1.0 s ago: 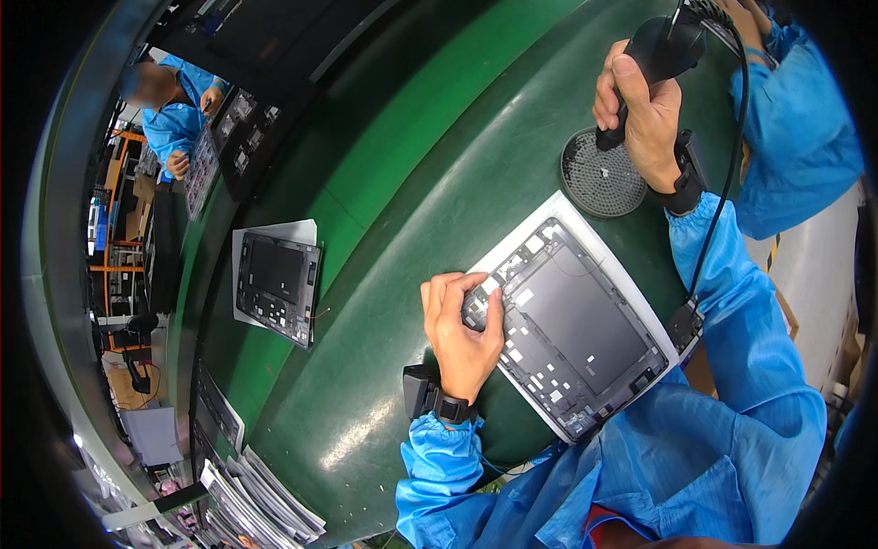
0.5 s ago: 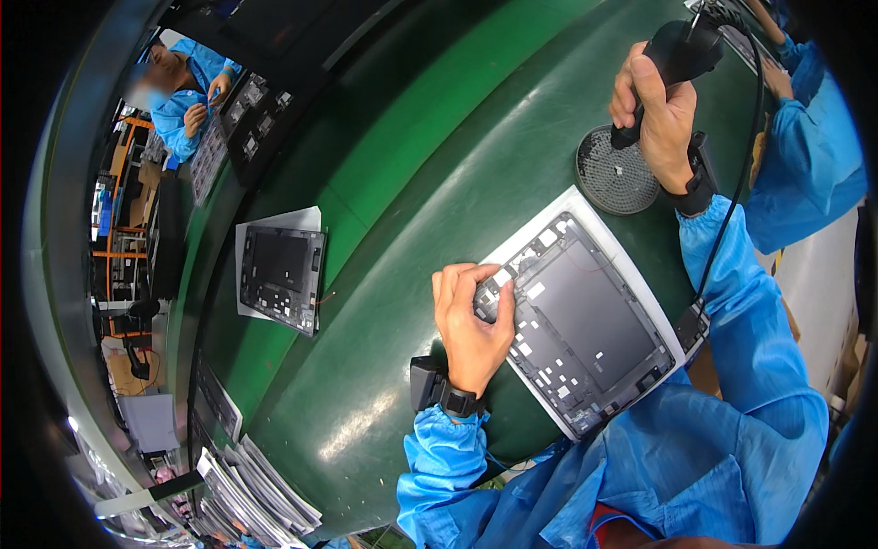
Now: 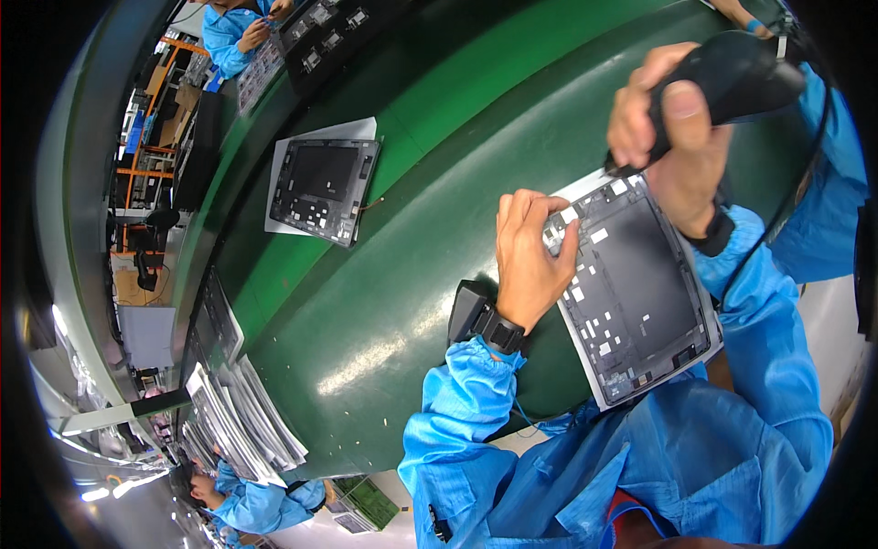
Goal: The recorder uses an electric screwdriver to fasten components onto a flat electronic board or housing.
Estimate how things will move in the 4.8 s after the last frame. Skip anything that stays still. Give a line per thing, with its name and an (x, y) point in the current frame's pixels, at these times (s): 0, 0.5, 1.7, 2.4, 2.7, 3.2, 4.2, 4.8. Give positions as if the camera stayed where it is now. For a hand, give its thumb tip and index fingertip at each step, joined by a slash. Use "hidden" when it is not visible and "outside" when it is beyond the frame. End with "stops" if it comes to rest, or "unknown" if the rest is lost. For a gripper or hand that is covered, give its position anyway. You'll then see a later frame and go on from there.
black electric screwdriver: (707, 93) (650, 119) (639, 134) (637, 136) (677, 127) (721, 97) (747, 67) (655, 111)
left hand: (570, 224)/(562, 207) (574, 225)/(567, 208) (575, 225)/(569, 208) (575, 224)/(567, 207) (548, 201)/(528, 186) (559, 230)/(543, 207) (559, 236)/(551, 220) (569, 233)/(555, 214)
right hand: (676, 79)/(638, 71) (613, 122)/(591, 117) (591, 143)/(585, 136) (590, 138)/(586, 132) (649, 120)/(625, 109) (685, 80)/(665, 86) (722, 50)/(710, 51) (601, 123)/(579, 112)

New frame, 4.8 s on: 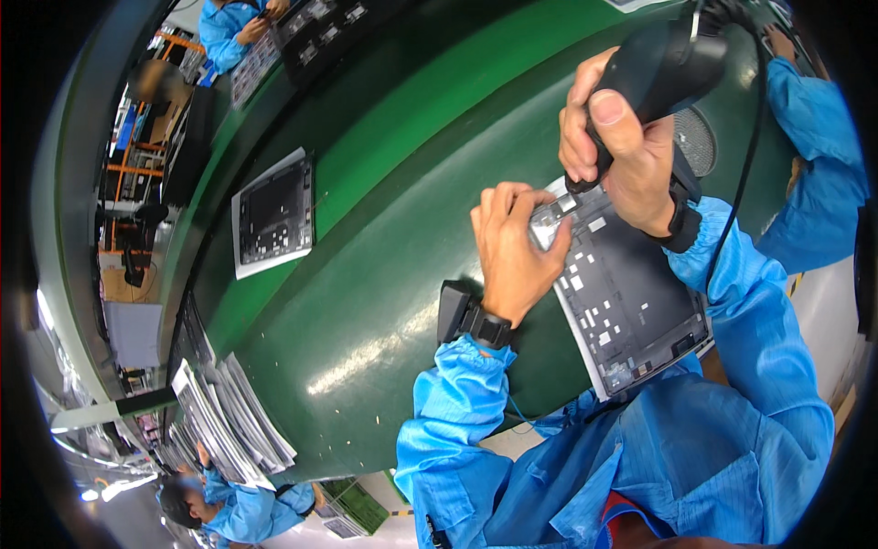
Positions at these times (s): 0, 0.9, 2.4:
black electric screwdriver: (648, 85) (604, 111) (597, 119)
right hand: (596, 95)/(574, 89) (558, 123)/(546, 120) (540, 139)/(537, 130)

